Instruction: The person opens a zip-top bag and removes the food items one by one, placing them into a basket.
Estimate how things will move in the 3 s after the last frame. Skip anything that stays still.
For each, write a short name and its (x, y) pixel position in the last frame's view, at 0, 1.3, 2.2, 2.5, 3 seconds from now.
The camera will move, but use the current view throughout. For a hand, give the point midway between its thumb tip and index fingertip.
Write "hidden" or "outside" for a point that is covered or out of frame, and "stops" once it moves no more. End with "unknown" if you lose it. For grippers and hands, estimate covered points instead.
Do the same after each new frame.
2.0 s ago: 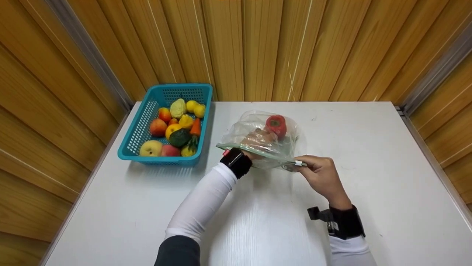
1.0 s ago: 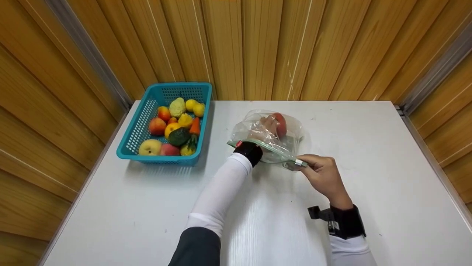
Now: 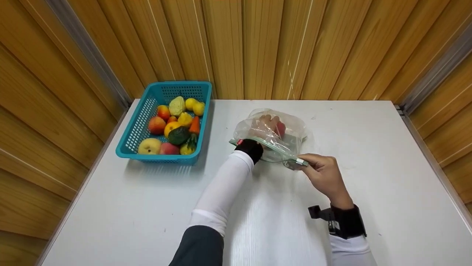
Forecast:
red bell pepper: (274, 129) (265, 145) (256, 158) (254, 160) hidden
left hand: (285, 134) (277, 152) (263, 161) (262, 163) unknown

